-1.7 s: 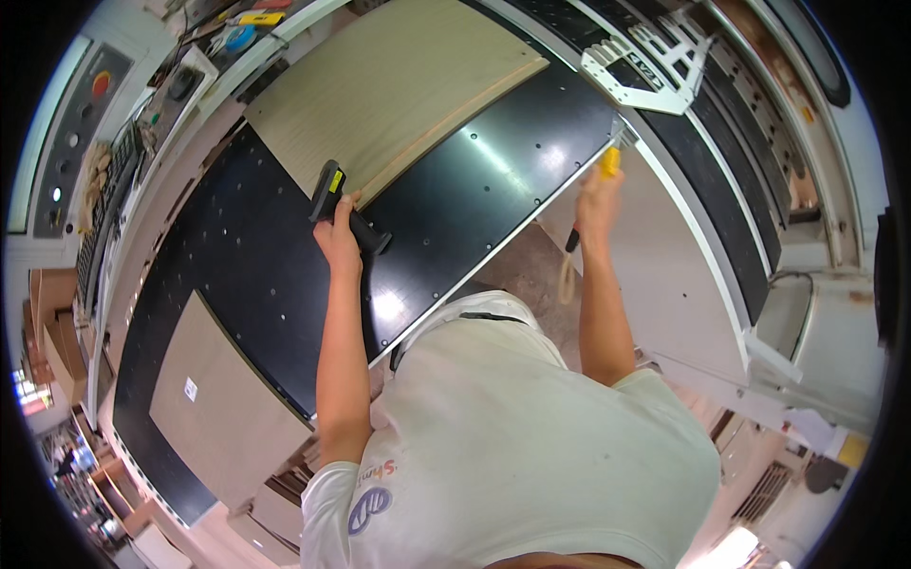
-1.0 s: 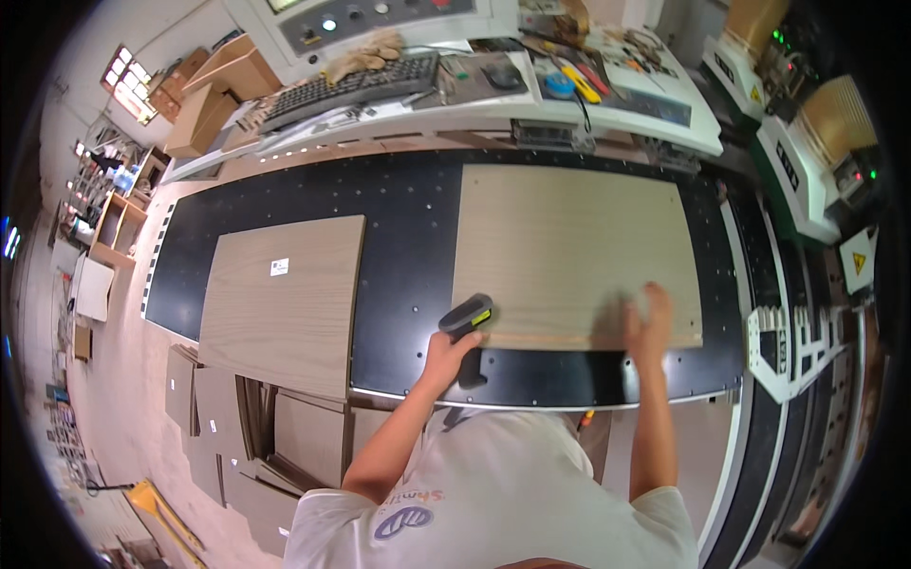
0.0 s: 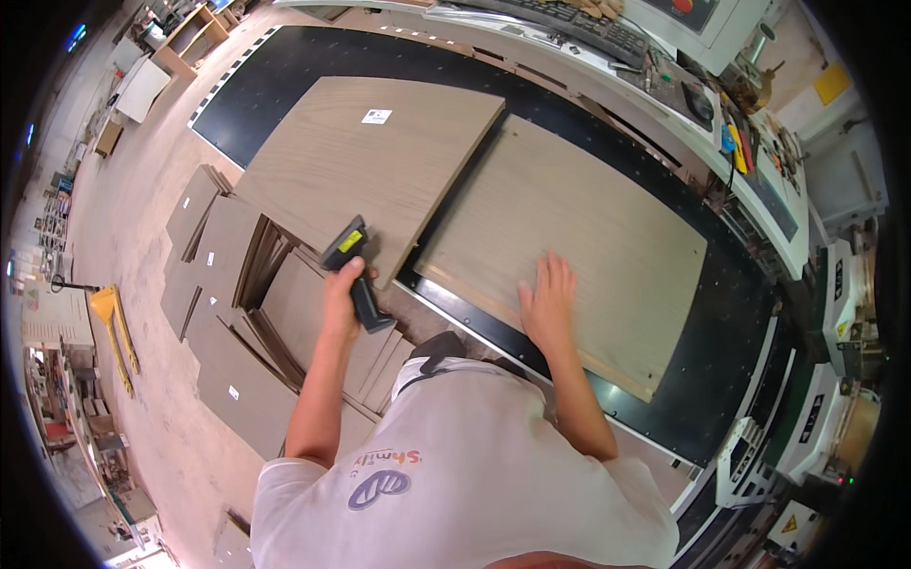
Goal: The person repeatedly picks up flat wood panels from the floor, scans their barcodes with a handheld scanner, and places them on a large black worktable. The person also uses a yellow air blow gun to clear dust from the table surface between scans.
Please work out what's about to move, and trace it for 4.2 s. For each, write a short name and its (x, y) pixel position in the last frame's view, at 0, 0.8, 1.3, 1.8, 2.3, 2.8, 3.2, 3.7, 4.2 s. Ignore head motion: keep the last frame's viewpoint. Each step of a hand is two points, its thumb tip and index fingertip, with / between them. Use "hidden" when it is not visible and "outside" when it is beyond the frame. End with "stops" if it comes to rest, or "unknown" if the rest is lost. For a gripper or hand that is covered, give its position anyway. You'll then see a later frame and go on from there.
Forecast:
black handheld barcode scanner: (354, 270) (417, 194) (352, 174) (354, 192) (349, 209) (375, 272) (375, 332) (357, 373) (406, 430)
gray-brown wood panel: (562, 253) (428, 166) (409, 155) (417, 174) (422, 174) (446, 185) (437, 243) (512, 413) (507, 517)
gray-brown wood panel: (367, 168) (600, 290) (704, 299) (738, 318) (738, 326) (735, 332) (738, 335) hidden hidden
left hand: (358, 259)/(364, 261) (423, 178)/(424, 191) (360, 162)/(359, 171) (361, 179)/(360, 191) (357, 198)/(354, 208) (379, 263)/(384, 271) (385, 328)/(384, 320) (362, 376)/(375, 355) (403, 427)/(420, 425)
right hand: (521, 286)/(541, 259) (671, 400)/(656, 412) (692, 340)/(706, 337) (712, 328)/(719, 327) (714, 330)/(720, 328) (716, 327)/(721, 325) (507, 356)/(516, 319) (548, 456)/(574, 445) (632, 556)/(650, 532)

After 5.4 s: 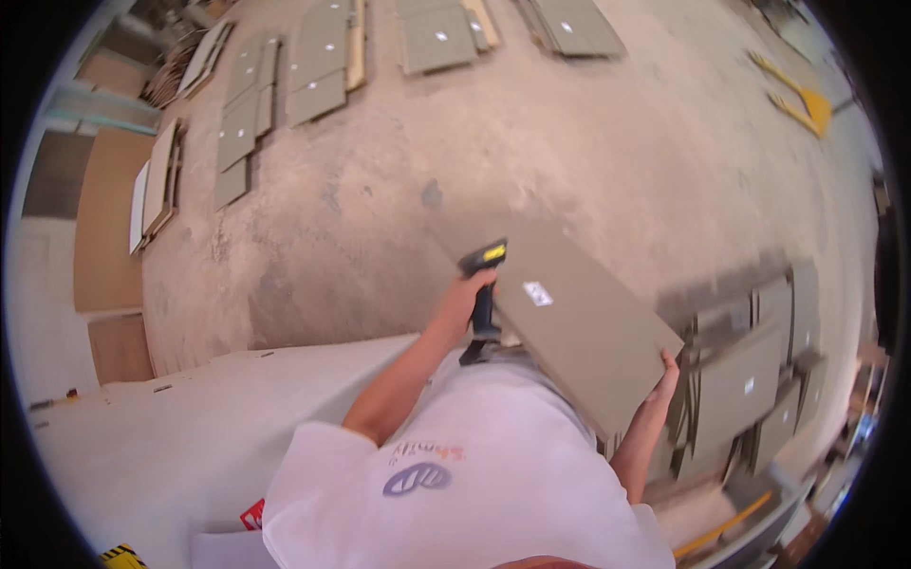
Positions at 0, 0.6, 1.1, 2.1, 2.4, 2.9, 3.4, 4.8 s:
black handheld barcode scanner: (484, 284) (305, 223) (271, 165) (217, 147) (213, 144) (219, 155) (252, 204) (527, 181)
gray-brown wood panel: (576, 320) (379, 166) (327, 117) (327, 126) (332, 112) (318, 98) (318, 98) hidden
left hand: (503, 278)/(506, 287) (299, 212)/(310, 218) (266, 162)/(277, 164) (217, 142)/(222, 149) (215, 139)/(219, 145) (220, 150)/(226, 157) (256, 200)/(253, 206) (530, 193)/(528, 181)
right hand: (669, 356)/(656, 344) (444, 110)/(437, 122) (327, 105)/(332, 109) (325, 173)/(330, 171) (325, 157)/(327, 159) (321, 128)/(324, 130) (356, 206)/(361, 214) (417, 320)/(415, 316)

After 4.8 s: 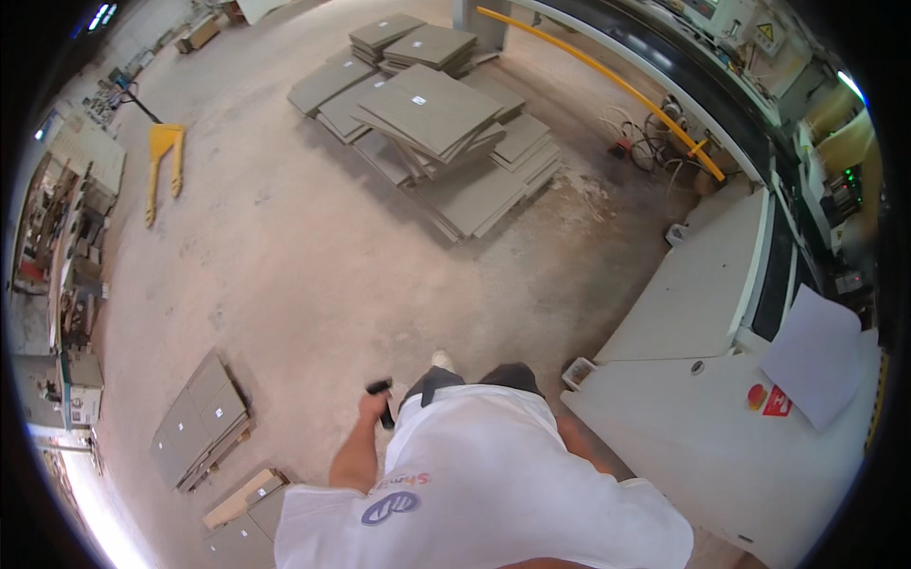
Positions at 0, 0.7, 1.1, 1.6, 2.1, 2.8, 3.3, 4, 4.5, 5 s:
black handheld barcode scanner: (382, 400) (437, 238) (440, 169) (423, 174) (489, 182) (573, 94) (627, 75) (638, 42) (647, 53) (621, 44)
gray-brown wood panel: (428, 111) (428, 111) (438, 108) (442, 117) (499, 109) (645, 72) (674, 74) (667, 63) (671, 54) (625, 35)
left hand: (390, 392)/(380, 399) (446, 233)/(443, 244) (448, 166)/(445, 176) (432, 170)/(429, 180) (494, 178)/(498, 186) (579, 95)/(578, 104) (633, 78)/(630, 80) (642, 45)/(638, 46) (653, 56)/(649, 59) (627, 43)/(623, 49)
right hand: (551, 416)/(549, 420) (573, 257)/(575, 259) (506, 124)/(513, 120) (497, 144)/(507, 138) (548, 158)/(546, 163) (687, 141)/(682, 145) (701, 156)/(697, 162) (695, 123)/(694, 132) (688, 116)/(699, 114) (691, 176)/(698, 181)

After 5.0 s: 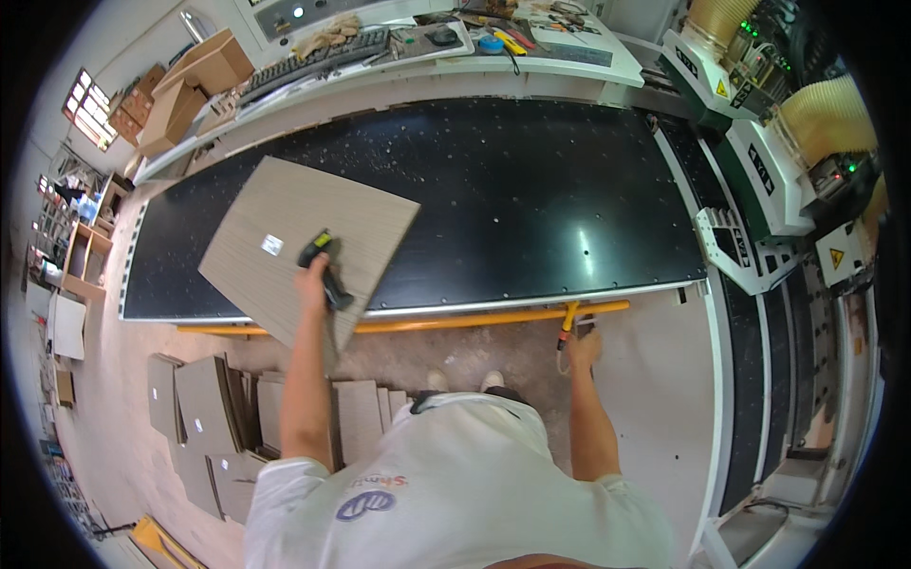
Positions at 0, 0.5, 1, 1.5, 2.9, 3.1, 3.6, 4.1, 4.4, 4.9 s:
black handheld barcode scanner: (322, 265) (283, 290) (297, 260) (352, 221) (273, 353) (299, 348) (434, 226) (348, 274) (292, 278) (297, 286)
yellow air blow gun: (569, 319) (634, 320) (584, 336) (499, 325) (573, 312) (573, 312) (573, 312) (573, 312) (573, 312) hidden
gray-brown wood panel: hidden hidden hidden (621, 132) (558, 138) (544, 155) (459, 242) (306, 232) (288, 224) (291, 228)
gray-brown wood panel: (309, 256) (278, 259) (285, 258) (280, 258) (277, 243) (292, 244) (353, 176) (515, 192) (565, 171) (613, 145)
left hand: (326, 251)/(332, 263) (280, 278)/(289, 286) (299, 249)/(308, 259) (352, 211)/(356, 220) (275, 345)/(282, 353) (299, 340)/(300, 339) (435, 223)/(443, 226) (351, 268)/(351, 273) (295, 271)/(299, 278) (297, 276)/(304, 287)
right hand: (572, 334)/(584, 327) (621, 321)/(616, 321) (595, 345)/(579, 346) (513, 337)/(503, 352) (522, 146)/(526, 126) (499, 176)/(503, 153) (433, 183)/(432, 181) (635, 216)/(632, 221) (657, 193)/(666, 189) (591, 173)/(598, 171)

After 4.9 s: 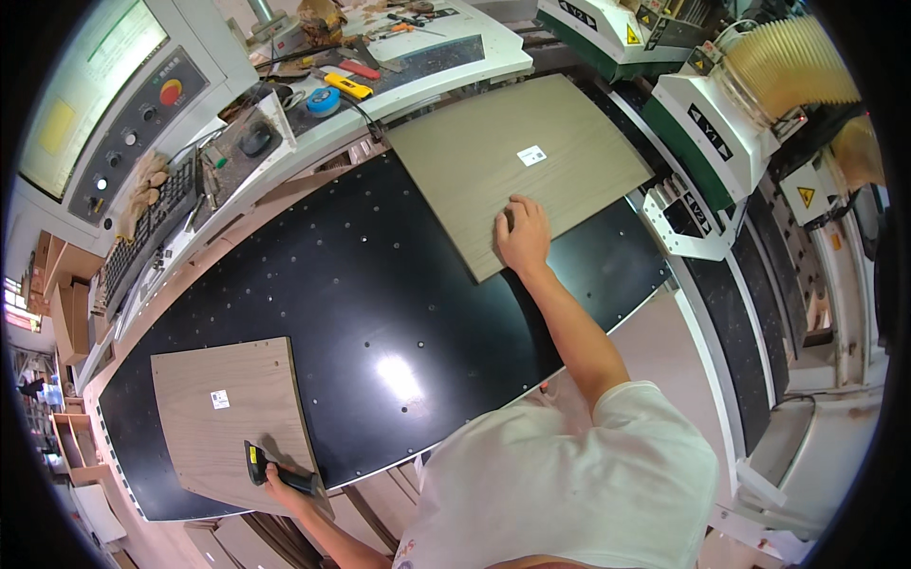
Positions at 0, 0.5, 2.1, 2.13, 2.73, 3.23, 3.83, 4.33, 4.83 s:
black handheld barcode scanner: (272, 471) (302, 524) outside outside outside outside outside outside outside
gray-brown wood panel: (232, 420) (244, 430) outside outside outside outside outside outside outside
left hand: (266, 464)/(278, 467) (297, 514)/(304, 515) outside outside outside outside outside outside outside
right hand: (501, 216)/(508, 209) (504, 212)/(509, 204) outside/(489, 559) outside/(486, 565) outside outside outside outside outside

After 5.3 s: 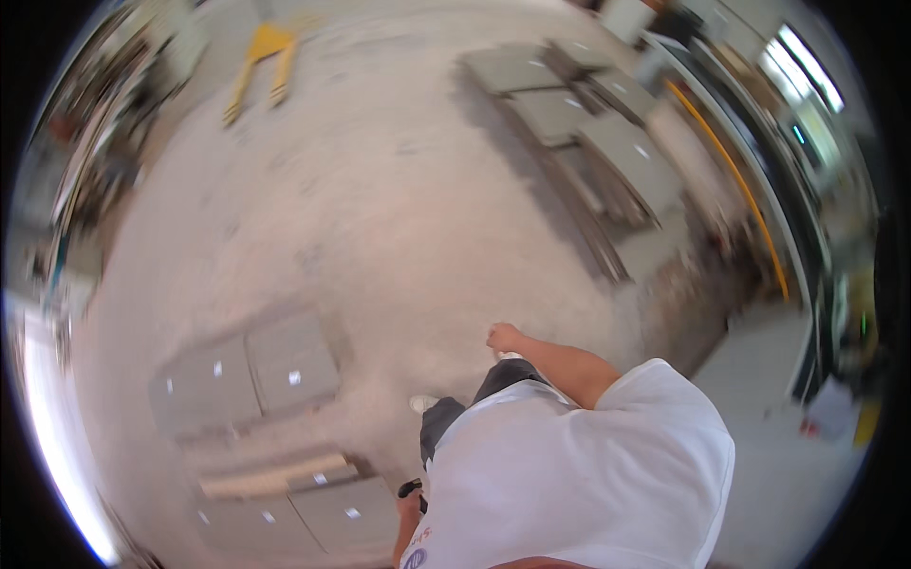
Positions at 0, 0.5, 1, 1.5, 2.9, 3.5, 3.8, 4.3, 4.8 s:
black handheld barcode scanner: (411, 494) (454, 299) (601, 222) (573, 139) (694, 235) (752, 197) (753, 185) (775, 191) (779, 182)
gray-brown wood panel: (632, 165) (632, 165) (632, 165) (625, 172) (712, 282) (768, 268) (769, 246) (758, 215) (761, 207)
left hand: (417, 485)/(412, 485) (463, 299)/(453, 305) (608, 226)/(591, 224) (576, 146)/(563, 141) (700, 238)/(691, 240) (756, 198)/(752, 202) (756, 185)/(753, 189) (776, 194)/(772, 192) (781, 186)/(777, 184)
right hand: (489, 345)/(491, 343) (603, 360)/(601, 363) (633, 380)/(626, 381) (659, 311)/(656, 317) (725, 357)/(713, 372) (780, 329)/(770, 337) (781, 296)/(773, 304) (781, 251)/(776, 263) (782, 241)/(776, 250)

